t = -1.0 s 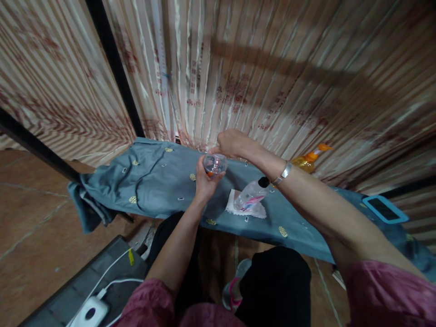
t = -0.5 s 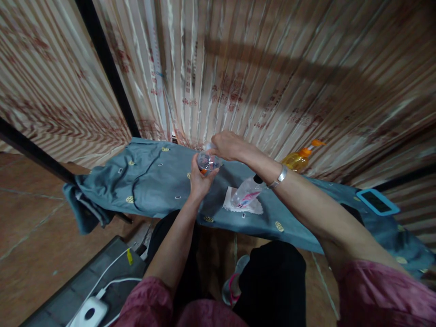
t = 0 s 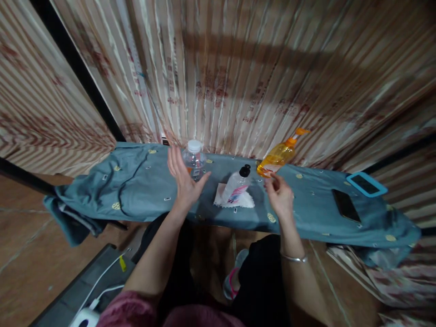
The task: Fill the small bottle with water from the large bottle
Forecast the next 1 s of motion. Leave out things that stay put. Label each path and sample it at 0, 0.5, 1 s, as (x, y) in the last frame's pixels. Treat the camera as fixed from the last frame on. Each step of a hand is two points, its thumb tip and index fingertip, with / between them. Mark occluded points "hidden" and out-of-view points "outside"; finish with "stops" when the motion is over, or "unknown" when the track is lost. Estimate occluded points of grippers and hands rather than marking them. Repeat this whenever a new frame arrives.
white tissue: (234, 199) (235, 203) (252, 187)
left hand: (212, 172)/(179, 147) (241, 192)/(234, 176) (240, 188)/(234, 177)
right hand: (264, 176)/(266, 175) (233, 195)/(236, 194) (247, 180)/(243, 180)

